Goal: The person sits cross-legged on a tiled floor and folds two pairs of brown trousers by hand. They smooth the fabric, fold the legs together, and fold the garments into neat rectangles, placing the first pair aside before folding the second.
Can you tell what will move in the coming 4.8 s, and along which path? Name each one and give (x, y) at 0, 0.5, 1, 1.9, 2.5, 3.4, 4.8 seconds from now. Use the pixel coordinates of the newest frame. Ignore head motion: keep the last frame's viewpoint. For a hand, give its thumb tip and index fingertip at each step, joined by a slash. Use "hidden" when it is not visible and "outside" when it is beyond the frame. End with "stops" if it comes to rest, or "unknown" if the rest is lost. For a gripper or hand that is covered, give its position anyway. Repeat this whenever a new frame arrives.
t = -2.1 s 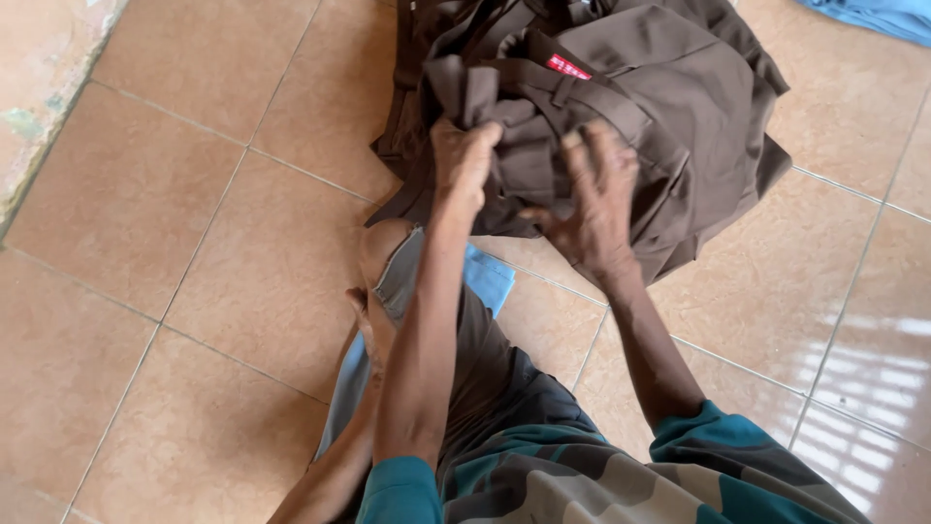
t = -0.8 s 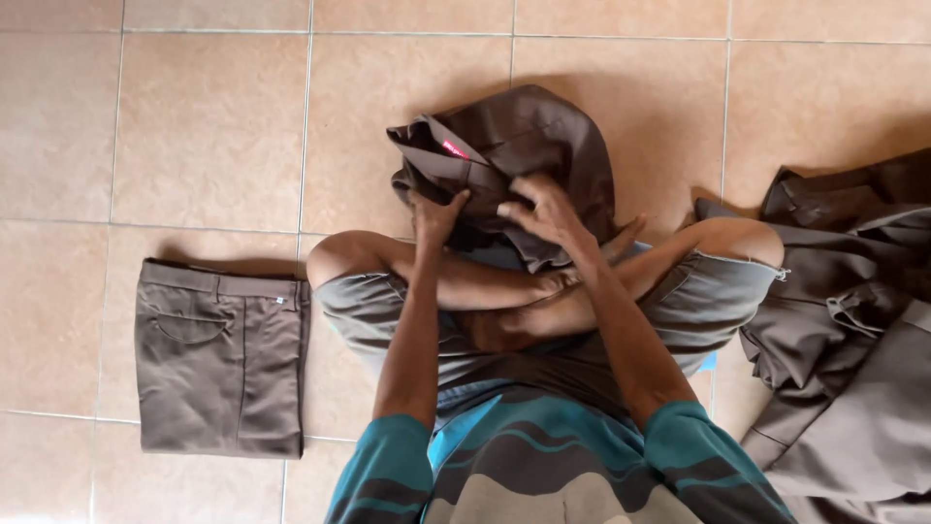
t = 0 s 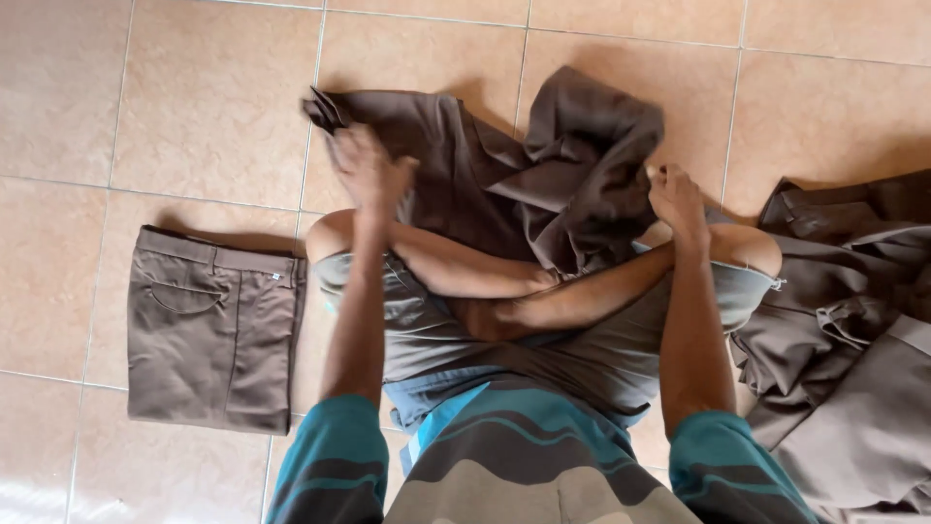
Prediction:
brown trousers: (509, 172) (533, 166) (533, 112) (507, 120) (482, 126) (455, 130) (460, 132)
left hand: (418, 164)/(363, 129) (488, 193)/(491, 190) (276, 59)/(277, 61) (363, 135)/(353, 121) (443, 194)/(440, 173) (530, 190)/(527, 159) (526, 146)/(548, 133)
right hand: (652, 173)/(658, 179) (660, 138)/(667, 125) (718, 33)/(715, 11) (579, 207)/(587, 187) (606, 165)/(616, 162) (540, 179)/(519, 164) (568, 190)/(561, 168)

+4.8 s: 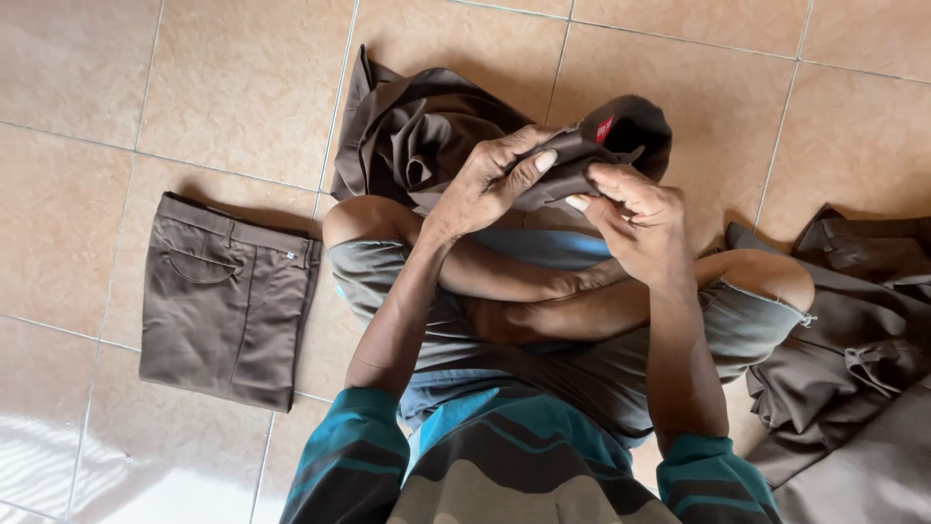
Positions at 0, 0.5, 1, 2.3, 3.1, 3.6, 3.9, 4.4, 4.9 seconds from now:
brown trousers: (487, 134) (444, 139) (526, 185) (546, 141) (541, 133) (540, 138) (537, 139) stops
left hand: (554, 155)/(579, 144) (559, 153)/(550, 130) (707, 258)/(713, 233) (366, 137)/(360, 140) (351, 139)/(345, 142) (348, 139)/(342, 144) (345, 139)/(341, 143) stops
right hand: (592, 201)/(588, 179) (591, 190)/(603, 159) (413, 189)/(436, 143) (600, 202)/(608, 180) (629, 206)/(659, 165) (604, 211)/(610, 185) (569, 231)/(589, 233) (597, 203)/(586, 194) (558, 240)/(560, 201)

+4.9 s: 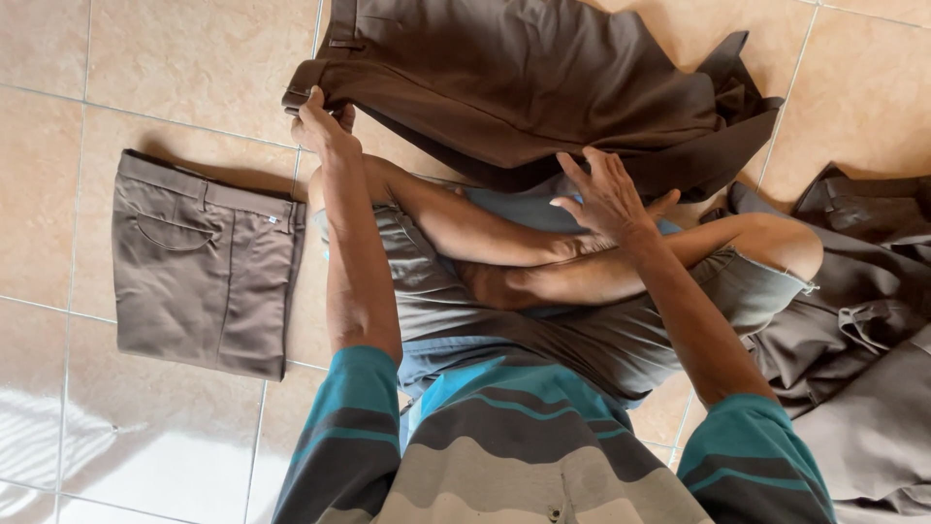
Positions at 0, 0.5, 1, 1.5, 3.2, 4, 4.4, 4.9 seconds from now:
brown trousers: (531, 90) (531, 87) (530, 86) (521, 73) (496, 31) (442, 50) (445, 45) (463, 60)
left hand: (319, 92)/(319, 93) (317, 95)/(313, 97) (316, 96)/(309, 102) (568, 127)/(584, 104) (268, 37)/(269, 0) (436, 132)/(435, 97) (442, 139)/(444, 135) (463, 147)/(467, 145)
right hand: (558, 198)/(561, 156) (613, 170)/(616, 176) (601, 169)/(609, 173) (597, 109)/(596, 121) (645, 140)/(651, 129) (613, 131)/(630, 123) (613, 133)/(617, 142) (647, 137)/(651, 133)

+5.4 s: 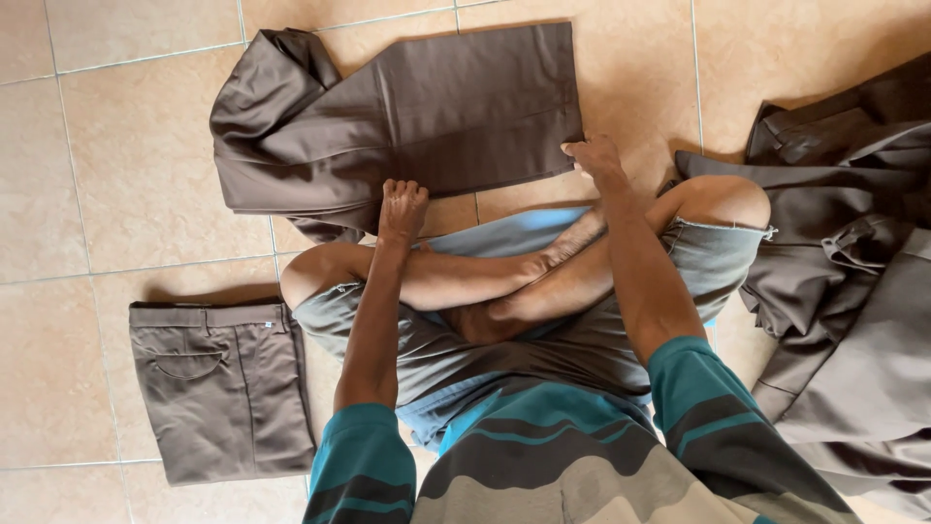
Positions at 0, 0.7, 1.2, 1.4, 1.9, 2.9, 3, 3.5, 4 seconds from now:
brown trousers: (390, 128) (397, 132) (392, 129) (391, 130) (411, 132) stops
left hand: (417, 202)/(420, 201) (408, 198)/(383, 174) (358, 182)/(353, 188) (354, 188)/(353, 195) (392, 197)/(377, 175) (469, 196)/(471, 191) (468, 196)/(470, 192) (467, 195)/(470, 191) (472, 204)/(483, 181)
right hand: (561, 152)/(574, 144) (581, 140)/(590, 148) (571, 156)/(589, 147) (570, 157)/(585, 150) (607, 139)/(611, 136) (607, 129)/(614, 130) (610, 128)/(615, 129) (611, 127)/(613, 126) (566, 115)/(562, 103)

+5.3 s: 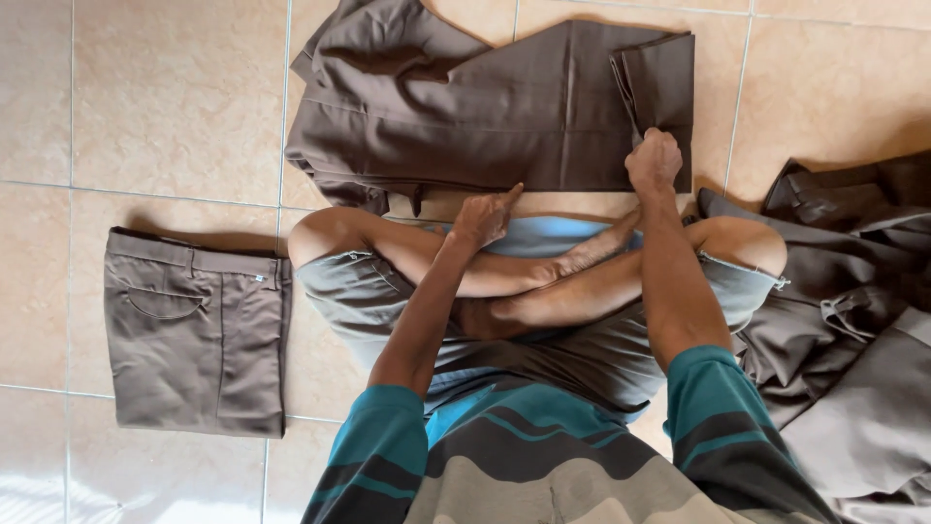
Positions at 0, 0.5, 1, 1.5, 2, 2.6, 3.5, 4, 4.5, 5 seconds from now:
brown trousers: (487, 114) (438, 109) (429, 117) (498, 115) (493, 106) (498, 112) (499, 113) (498, 113) (508, 102) (501, 117)
left hand: (503, 215)/(522, 183) (506, 216)/(510, 204) (502, 223)/(515, 200) (496, 187)/(487, 192) (508, 170)/(495, 168) (500, 171)/(485, 164) (366, 155)/(365, 169) (314, 146)/(343, 172) (353, 65)/(358, 50) (377, 155)/(380, 155)
right hand: (643, 145)/(647, 141) (467, 128)/(452, 116) (568, 137)/(579, 134) (599, 152)/(611, 143) (614, 152)/(624, 147) (665, 153)/(677, 158) (573, 173)/(596, 140) stops

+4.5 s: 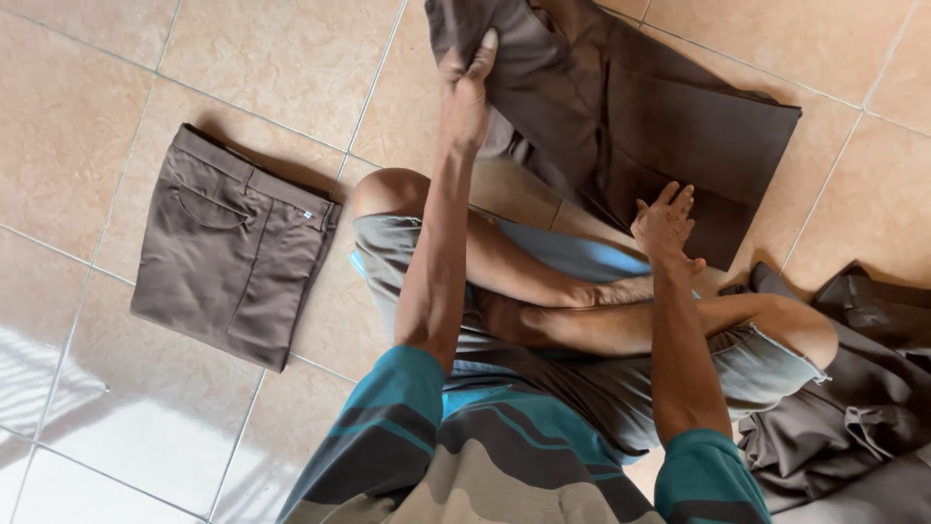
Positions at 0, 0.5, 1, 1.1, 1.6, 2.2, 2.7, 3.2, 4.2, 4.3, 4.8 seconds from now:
brown trousers: (611, 119) (592, 131) (601, 126) (601, 126) (594, 128) (587, 131) (581, 127) (571, 124) (557, 111) stops
left hand: (488, 36)/(496, 24) (463, 131)/(462, 132) (517, 156)/(522, 158) (500, 175)/(502, 179) (417, 114)/(422, 111) (438, 135)/(437, 124) (403, 137)/(419, 142) (375, 123)/(369, 133) (546, 164)/(539, 158) stops
right hand: (642, 201)/(679, 183) (637, 202)/(677, 182) (530, 141)/(519, 108) (535, 127)/(520, 105) (514, 160)/(514, 121) (447, 122)/(449, 83) (457, 141)/(455, 142) (585, 218)/(598, 192) (728, 200)/(740, 205) (723, 202)/(735, 209) (737, 191)/(750, 192)

